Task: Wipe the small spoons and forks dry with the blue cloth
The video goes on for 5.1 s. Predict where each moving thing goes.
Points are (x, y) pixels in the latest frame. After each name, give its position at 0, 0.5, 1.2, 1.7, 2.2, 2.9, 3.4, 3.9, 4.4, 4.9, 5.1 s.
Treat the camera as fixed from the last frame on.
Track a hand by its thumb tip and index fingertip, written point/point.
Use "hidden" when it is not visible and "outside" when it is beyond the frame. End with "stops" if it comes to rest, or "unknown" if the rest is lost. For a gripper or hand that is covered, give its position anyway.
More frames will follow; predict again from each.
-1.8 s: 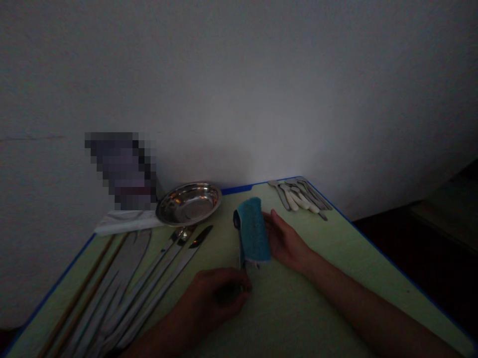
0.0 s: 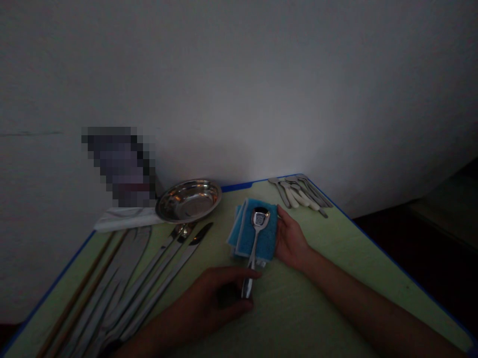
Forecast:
small steel spoon: (253, 250) (250, 231) (261, 243) (256, 235) (256, 234) (256, 233) (256, 231) (257, 232) (256, 235) (250, 238) (246, 235)
blue cloth: (255, 231) (253, 233) (258, 222) (260, 219) (255, 228) (253, 229) (252, 231) (253, 231) stops
left hand: (247, 304)/(258, 277) (244, 277)/(249, 276) (247, 290)/(254, 288) (239, 273)/(247, 270) (242, 279)/(249, 277) (242, 278)/(250, 275) (243, 277)/(251, 274) (243, 277)/(251, 274) (245, 279)/(247, 271) (238, 266)/(238, 257) (234, 261)/(237, 277)
right hand: (274, 206)/(257, 209) (271, 210)/(255, 215) (279, 204)/(262, 203) (287, 202)/(264, 201) (273, 209)/(260, 205) (279, 208)/(257, 211) (277, 210)/(257, 211) (282, 207)/(260, 207) stops

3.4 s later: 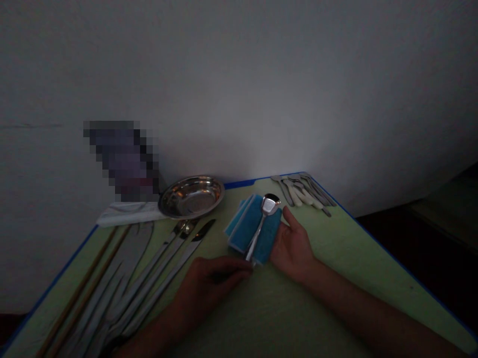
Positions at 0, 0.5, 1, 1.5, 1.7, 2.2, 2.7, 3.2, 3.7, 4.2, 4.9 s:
small steel spoon: (259, 229) (260, 229) (259, 233) (253, 236) (248, 232) (252, 237) (256, 238) (250, 245) (255, 246) (244, 241) (237, 231)
blue cloth: (255, 229) (256, 228) (258, 227) (257, 226) (257, 225) (271, 211) (282, 204) (267, 212) (272, 221) (260, 226) (268, 215)
left hand: (246, 274)/(254, 271) (245, 274)/(253, 271) (247, 276)/(250, 268) (241, 263)/(241, 254) (237, 258)/(239, 274) (241, 258)/(243, 280) (240, 259)/(246, 277) (242, 263)/(247, 281) (237, 261)/(237, 283) (231, 253)/(235, 271) (225, 248)/(233, 229)
right hand: (281, 208)/(260, 208) (286, 204)/(264, 205) (284, 205)/(263, 202) (282, 205)/(265, 205) (283, 204)/(263, 203) (301, 193)/(277, 191) (313, 189)/(292, 189) (276, 210)/(276, 195) (271, 213)/(271, 207) (263, 219)/(259, 215) (287, 198)/(269, 197)

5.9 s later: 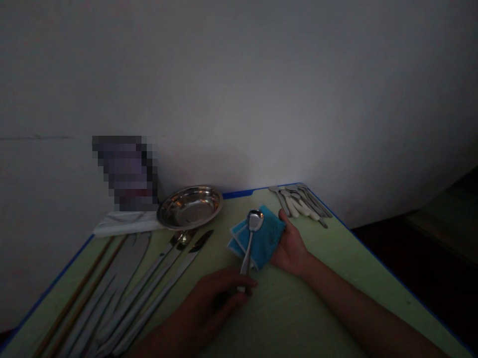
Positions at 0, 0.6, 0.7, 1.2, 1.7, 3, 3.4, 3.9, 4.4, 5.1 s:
small steel spoon: (248, 250) (249, 244) (253, 246) (252, 245) (249, 245) (252, 252) (253, 248) (252, 245) (250, 241) (241, 235)
blue cloth: (258, 237) (262, 238) (262, 238) (258, 239) (252, 238) (253, 241) (253, 242) (249, 247) (248, 247) (242, 239)
left hand: (244, 297)/(255, 288) (239, 285)/(251, 282) (241, 289)/(252, 284) (242, 284)/(254, 275) (241, 287)/(247, 294) (248, 304)/(244, 287) (244, 293)/(235, 291) (245, 288)/(238, 301) (242, 278)/(243, 292) (239, 273)/(235, 292)
right hand: (277, 211)/(254, 220) (281, 211)/(261, 218) (280, 211)/(260, 218) (278, 213)/(258, 220) (269, 217)/(251, 219) (273, 215)/(251, 222) (274, 214)/(252, 222) (266, 220)/(250, 232) (267, 259)/(254, 242) (255, 245)/(245, 237)

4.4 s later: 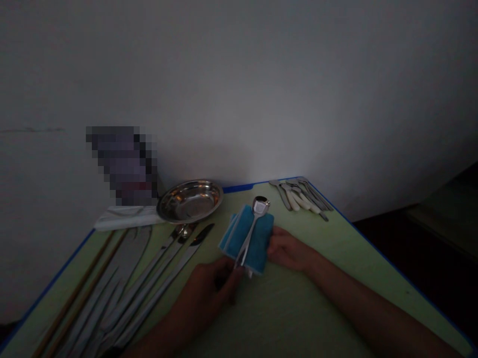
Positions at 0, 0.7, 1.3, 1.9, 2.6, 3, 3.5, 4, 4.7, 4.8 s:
small steel spoon: (250, 234) (241, 228) (247, 251) (246, 262) (245, 253) (246, 259) (247, 253) (249, 258) (240, 244) (239, 241)
blue cloth: (248, 240) (243, 231) (249, 225) (260, 226) (263, 225) (266, 226) (267, 229) (267, 232) (269, 216) (273, 214)
left hand: (243, 270)/(243, 283) (240, 265)/(236, 283) (246, 289)/(236, 307) (229, 310)/(231, 315) (236, 279)/(232, 306) (240, 283)/(231, 308) (236, 274)/(227, 309) (239, 283)/(237, 306) (234, 261)/(228, 296) (234, 260)/(227, 295)
right hand: (267, 251)/(254, 235) (256, 237)/(246, 230) (256, 226)/(250, 221) (254, 230)/(255, 221) (260, 226)/(257, 228) (257, 230)/(255, 222) (264, 218)/(257, 220) (261, 231)/(254, 230) (271, 211)/(264, 207) (278, 205)/(269, 203)

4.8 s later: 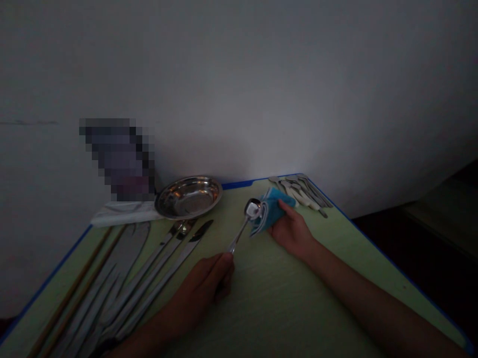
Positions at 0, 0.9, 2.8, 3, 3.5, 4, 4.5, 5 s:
small steel spoon: (238, 237) (245, 242) (244, 236) (242, 238) (242, 246) (226, 236) (229, 241) (230, 235)
blue cloth: (272, 210) (267, 216) (264, 223) (253, 224) (252, 230) (237, 221) (240, 225) (238, 220)
left hand: (233, 255)/(226, 290) (235, 258)/(227, 293) (236, 255)/(231, 284) (237, 257)/(232, 287) (236, 264)/(233, 291) (231, 262)/(231, 265) (226, 255)/(230, 276) (219, 244)/(218, 281)
right hand: (277, 201)/(269, 199) (278, 201)/(261, 204) (270, 212)/(261, 220) (265, 208)/(253, 216) (257, 220)/(254, 220) (245, 209)/(241, 212) (246, 225)/(243, 214) (246, 207)/(240, 209)

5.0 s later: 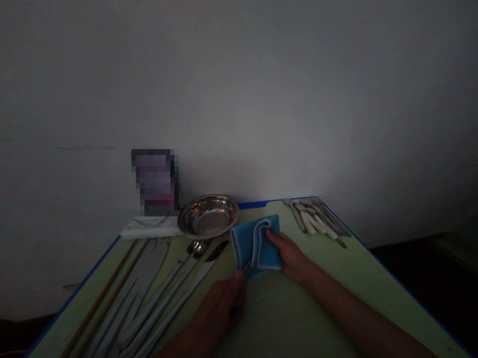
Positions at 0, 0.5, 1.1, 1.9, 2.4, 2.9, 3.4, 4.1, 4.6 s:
blue cloth: (256, 245) (262, 239) (259, 244) (265, 240) (260, 246) (261, 247) (259, 248) (259, 245) (262, 241)
left hand: (240, 270)/(237, 311) (242, 273)/(242, 311) (239, 268)/(236, 302) (245, 269)/(240, 291) (249, 277)/(243, 309) (254, 285)/(248, 314) (256, 285)/(249, 321) (255, 288)/(249, 320) (250, 289)/(248, 317)
right hand: (265, 231)/(258, 232) (270, 223)/(258, 225) (263, 241)/(259, 235) (271, 246)/(265, 233) (265, 231)/(259, 233) (265, 232)/(261, 232) (264, 232)/(259, 234) (268, 227)/(259, 233) (269, 224)/(259, 227)

